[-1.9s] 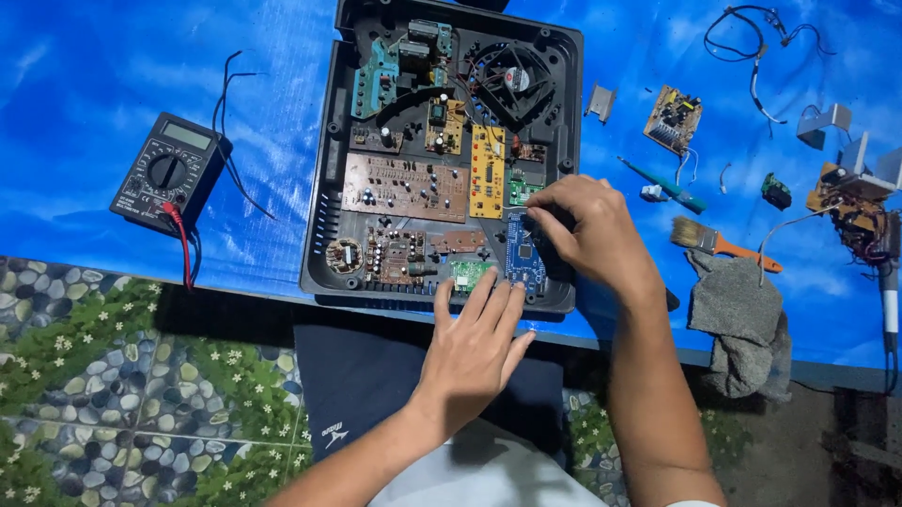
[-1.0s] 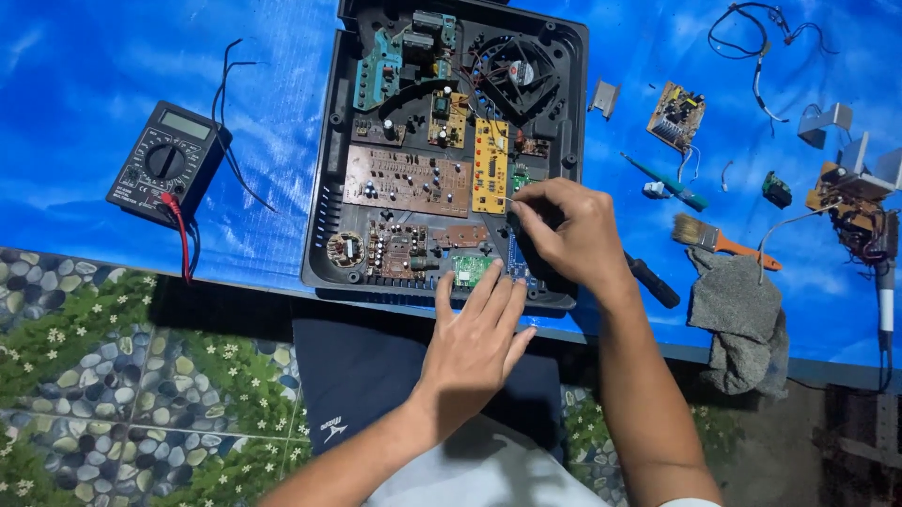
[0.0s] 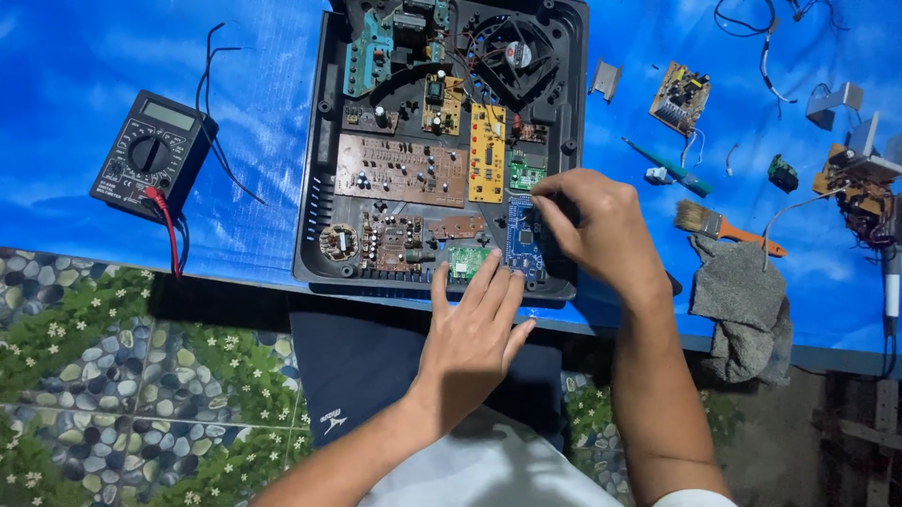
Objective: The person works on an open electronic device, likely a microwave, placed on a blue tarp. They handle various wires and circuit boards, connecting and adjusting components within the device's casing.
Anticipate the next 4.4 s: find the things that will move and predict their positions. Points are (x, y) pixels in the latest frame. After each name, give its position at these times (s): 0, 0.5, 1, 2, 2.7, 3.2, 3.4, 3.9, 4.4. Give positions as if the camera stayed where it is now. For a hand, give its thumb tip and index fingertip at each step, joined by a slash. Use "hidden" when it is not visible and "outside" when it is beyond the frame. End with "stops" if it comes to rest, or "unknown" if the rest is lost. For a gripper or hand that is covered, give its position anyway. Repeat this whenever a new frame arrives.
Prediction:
short white wire: (521, 194) (524, 208) (513, 219) hidden hidden hidden hidden (528, 282) (530, 282)
left hand: (532, 321)/(517, 274) (532, 321)/(517, 274) (531, 322)/(516, 275) (536, 322)/(521, 277) (535, 322)/(520, 279) (534, 322)/(519, 279) (534, 322)/(519, 276) (526, 296)/(526, 275) (508, 289)/(521, 275)
right hand: (541, 202)/(540, 188) (537, 207)/(531, 186) (536, 218)/(530, 202) (548, 213)/(533, 211) (547, 216)/(535, 221) (534, 217)/(530, 225) (540, 232)/(535, 234) (547, 281)/(535, 277) (555, 277)/(543, 275)

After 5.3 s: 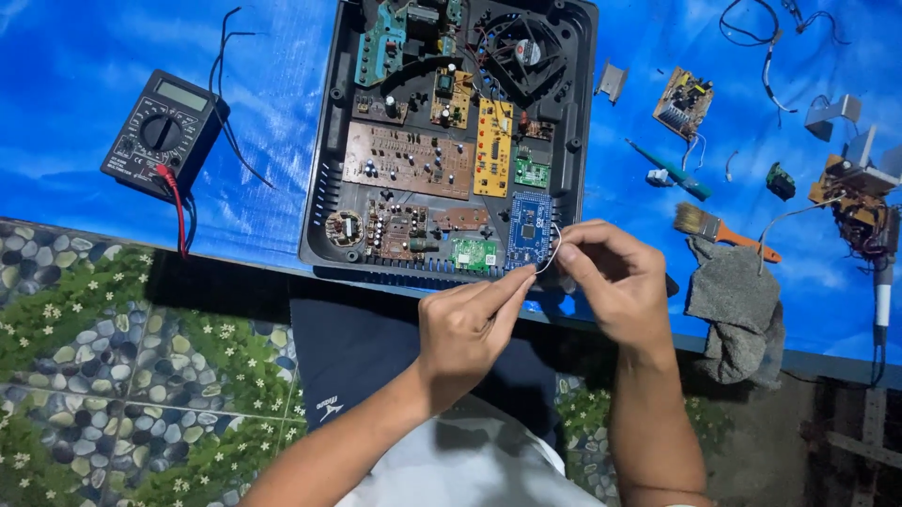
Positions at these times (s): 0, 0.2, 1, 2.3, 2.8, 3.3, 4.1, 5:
short white wire: (554, 251) (535, 247) (546, 216) (531, 216) (542, 190) (534, 194) (530, 208) (526, 211)
left hand: (522, 278)/(536, 268) (521, 269)/(536, 258) (524, 268)/(512, 254) (528, 270)/(500, 277) (527, 271)/(500, 278) (526, 272)/(500, 271) (523, 273)/(501, 269) (521, 276)/(503, 290)
right hand: (563, 250)/(558, 249) (548, 264)/(542, 247) (548, 204)/(543, 195) (539, 210)/(530, 200) (534, 209)/(537, 206) (537, 204)/(541, 205) (537, 207)/(532, 207) (532, 215)/(532, 209)

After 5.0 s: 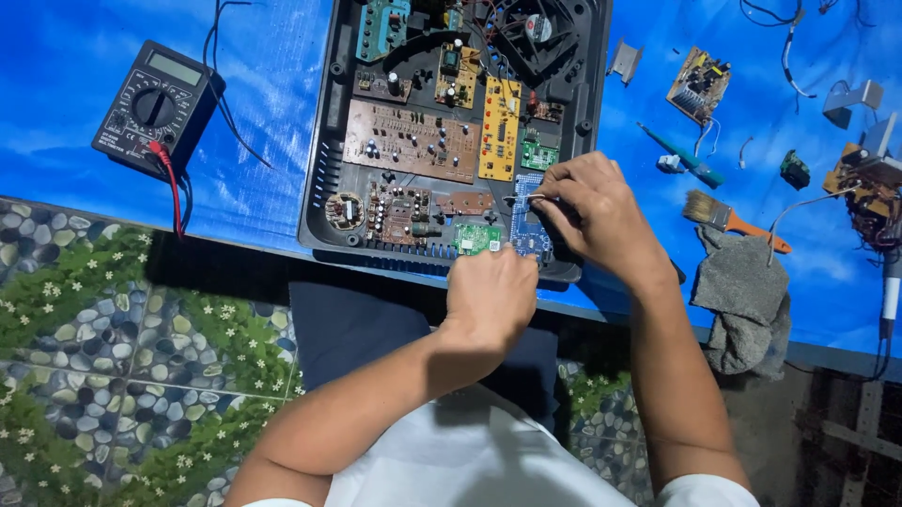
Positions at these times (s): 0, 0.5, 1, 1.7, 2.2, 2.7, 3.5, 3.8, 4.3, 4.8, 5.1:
short white wire: (536, 196) (537, 177) (530, 166) (525, 169) (520, 171) (510, 165) (511, 166) (511, 166) (525, 166) stops
left hand: (527, 262)/(508, 276) (532, 256)/(505, 255) (532, 258)/(505, 250) (532, 258)/(505, 252) (531, 258)/(505, 256) (531, 258)/(505, 262) (533, 259)/(506, 253) (535, 260)/(507, 253) (533, 259)/(506, 250) (532, 259)/(508, 250) (479, 174)/(474, 144)
right hand: (541, 200)/(542, 194) (539, 202)/(545, 198) (532, 175)/(536, 155) (536, 170)/(534, 169) (530, 175)/(528, 172) (518, 164)/(518, 165) (523, 157)/(526, 158) (518, 163)/(520, 161) (513, 158)/(517, 161) stops

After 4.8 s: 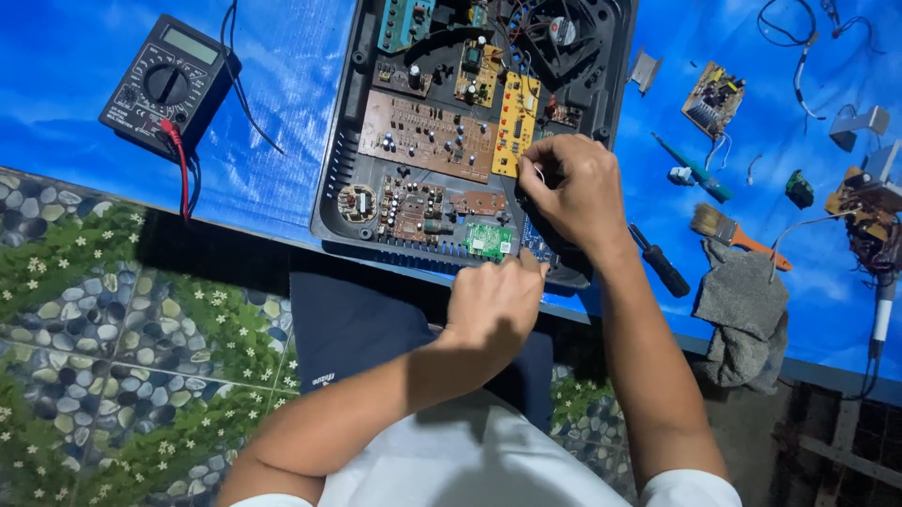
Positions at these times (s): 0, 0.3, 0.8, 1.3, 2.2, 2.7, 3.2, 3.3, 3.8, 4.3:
short white wire: (537, 172) (535, 172) (537, 172) (534, 175) (529, 171) (518, 169) (527, 172) (529, 172) (539, 175) (545, 186)
left hand: (540, 263)/(514, 253) (497, 175)/(495, 145) (492, 172)/(490, 124) (494, 169)/(491, 143) (493, 173)/(490, 149) (484, 155)/(495, 148) (485, 151)/(497, 144) (486, 150)/(500, 142) (478, 160)/(498, 79) (265, 229)/(266, 195)
right hand: (527, 158)/(531, 162) (525, 160)/(528, 162) (526, 167)/(531, 164) (524, 171)/(528, 165) (520, 168)/(526, 164) (517, 169)/(518, 170) (522, 175)/(520, 169) (524, 174)/(521, 167) (550, 175)/(556, 135) (616, 239)/(634, 196)

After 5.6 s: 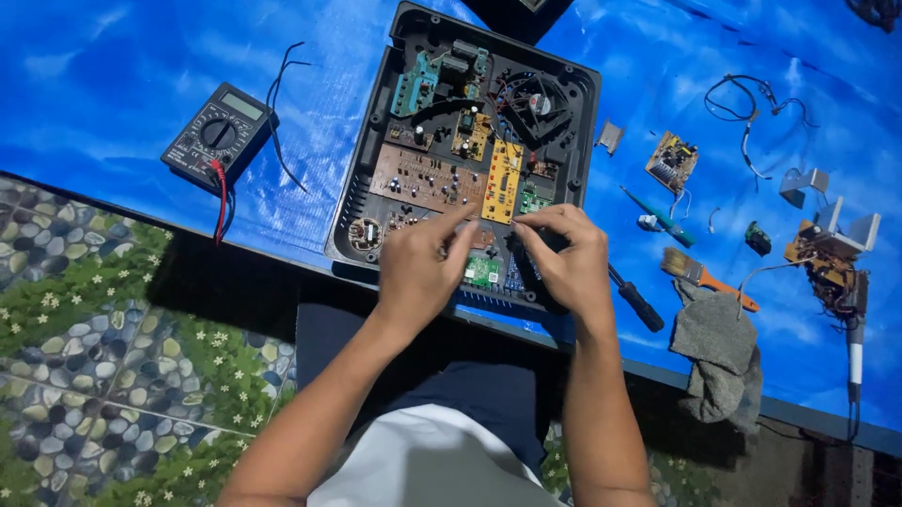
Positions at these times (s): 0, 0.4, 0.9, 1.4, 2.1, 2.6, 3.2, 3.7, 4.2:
short white wire: (512, 225) (511, 225) (512, 228) (513, 230) (518, 212) (511, 205) (510, 204) (514, 203) (518, 208)
left hand: (469, 227)/(476, 208) (498, 235)/(505, 215) (500, 230)/(507, 221) (506, 237)/(512, 221) (469, 198)/(475, 187) (486, 227)/(482, 205) (481, 226)/(486, 205) (483, 220)/(488, 199) (483, 220)/(493, 202)
right hand: (520, 227)/(516, 220) (521, 231)/(519, 224) (517, 233)/(516, 226) (518, 231)/(516, 226) (524, 215)/(526, 214) (515, 211)/(517, 209) stops

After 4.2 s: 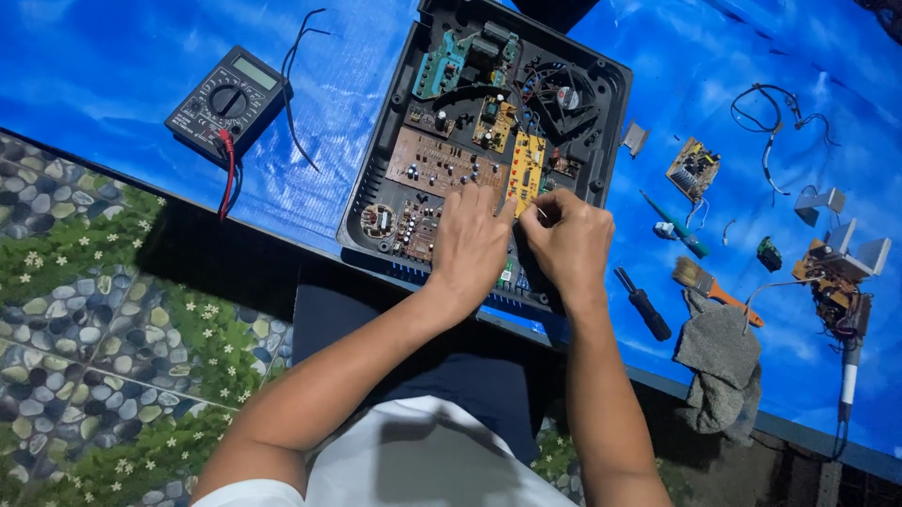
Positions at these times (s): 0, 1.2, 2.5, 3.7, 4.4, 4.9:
left hand: (499, 219)/(511, 201) (502, 221)/(505, 203) (502, 219)/(504, 207) (506, 224)/(504, 209) (462, 256)/(480, 235) (277, 273)/(291, 263)
right hand: (536, 208)/(536, 208) (536, 209)/(539, 213) (530, 208)/(533, 211) (525, 215)/(523, 210) (541, 220)/(560, 197) (605, 255)/(618, 231)

